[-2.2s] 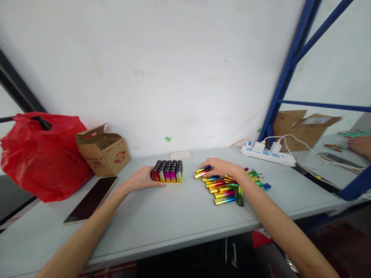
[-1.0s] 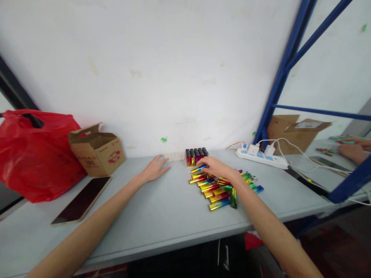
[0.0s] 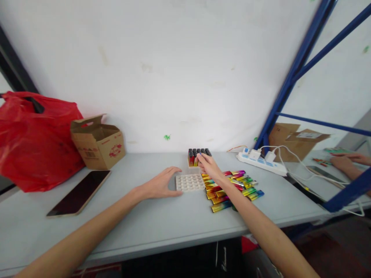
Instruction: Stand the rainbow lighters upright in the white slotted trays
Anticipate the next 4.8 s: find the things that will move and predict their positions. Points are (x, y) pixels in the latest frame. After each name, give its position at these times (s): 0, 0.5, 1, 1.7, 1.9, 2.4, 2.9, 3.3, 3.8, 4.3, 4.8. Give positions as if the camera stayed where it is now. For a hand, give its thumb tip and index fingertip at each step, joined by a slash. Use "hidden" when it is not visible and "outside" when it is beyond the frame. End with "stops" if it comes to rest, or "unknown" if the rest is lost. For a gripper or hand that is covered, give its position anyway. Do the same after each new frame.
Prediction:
blue and gold lighter: (198, 160) (201, 162) (197, 164) (181, 172) (180, 172) stops
silver and gold lighter: hidden hidden hidden hidden hidden hidden (208, 174) (207, 173) (211, 155) (200, 155) (201, 160)
right hand: (196, 154)/(197, 162) (194, 159)/(199, 168) (191, 161)/(198, 171) (181, 169)/(186, 176) (179, 171)/(184, 177) (179, 175)/(183, 174) (216, 173)/(213, 173) (212, 174)/(211, 173) (214, 149)/(212, 150) (198, 151)/(200, 160) (195, 156)/(199, 165)

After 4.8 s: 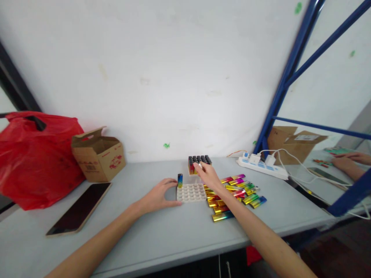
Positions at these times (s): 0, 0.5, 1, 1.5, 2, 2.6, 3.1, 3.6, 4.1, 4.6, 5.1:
silver and gold lighter: (201, 167) (185, 180) (180, 182) (180, 182) (180, 182) (180, 182) (180, 182) (180, 182) (180, 182) hidden hidden
red and gold lighter: hidden hidden hidden (217, 182) (211, 175) (199, 170) (193, 173) (181, 186) stops
right hand: (194, 163)/(199, 172) (183, 176)/(188, 184) (178, 187)/(185, 185) (214, 182)/(213, 182) (210, 172)/(210, 172) (192, 165)/(198, 176) (189, 171)/(191, 177) (180, 183)/(185, 188) (181, 185)/(186, 185) (183, 188)/(186, 186) (233, 187)/(231, 186)

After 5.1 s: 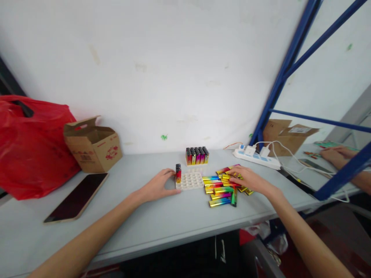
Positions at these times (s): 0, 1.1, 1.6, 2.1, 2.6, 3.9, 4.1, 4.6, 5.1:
silver and gold lighter: (230, 177) (193, 156) (194, 160) (182, 176) (179, 180) stops
blue and gold lighter: hidden (254, 192) (254, 192) (254, 192) (254, 192) (253, 191) (253, 191) (224, 157) (196, 160)
right hand: (229, 178)/(227, 177) (189, 152)/(190, 160) (187, 158)/(192, 167) (180, 171)/(188, 178) (177, 181)/(183, 181) (241, 181)/(237, 168) (254, 193)/(246, 183) (221, 157)/(218, 156) (196, 158)/(194, 159)

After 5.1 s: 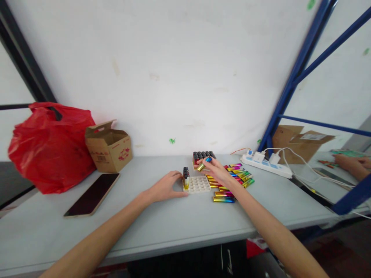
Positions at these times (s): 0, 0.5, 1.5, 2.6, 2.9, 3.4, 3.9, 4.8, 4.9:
blue and gold lighter: (204, 164) (206, 162) (205, 169) (190, 184) (185, 185) stops
red and gold lighter: hidden hidden hidden hidden hidden (223, 166) (223, 159) (203, 165) (201, 166)
right hand: (204, 162)/(202, 163) (202, 161)/(202, 165) (197, 167)/(205, 176) (187, 188)/(193, 188) (213, 164)/(213, 168) (222, 166)/(221, 166) (224, 155)/(222, 154) unknown

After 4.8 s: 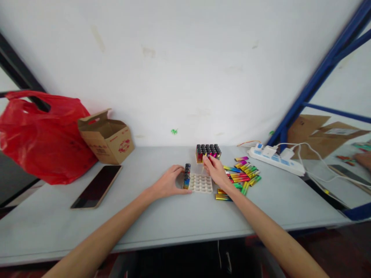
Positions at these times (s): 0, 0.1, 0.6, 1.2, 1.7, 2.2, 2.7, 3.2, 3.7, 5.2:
red and gold lighter: (206, 162) (203, 163) (195, 170) (194, 174) stops
blue and gold lighter: hidden hidden hidden (228, 166) (231, 160) (228, 159) (215, 159) (218, 162) (209, 166) (192, 174)

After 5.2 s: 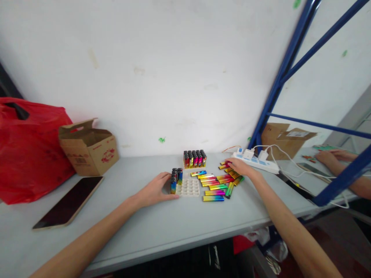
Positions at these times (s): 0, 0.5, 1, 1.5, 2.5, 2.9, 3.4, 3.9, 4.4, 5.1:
magenta and gold lighter: (225, 166) (224, 159) (202, 158) (197, 166) (181, 181) stops
purple and gold lighter: hidden (221, 169) (221, 169) (221, 169) (221, 169) (221, 169) (221, 169) (213, 157) (196, 161) (191, 178)
right hand: (228, 162)/(224, 162) (223, 159)/(222, 160) (202, 149)/(200, 155) (194, 158)/(199, 171) (179, 180)/(182, 180) (180, 181)/(186, 181) (219, 169)/(222, 169) (212, 153)/(213, 158) (191, 159)/(194, 166) (186, 172)/(192, 178)

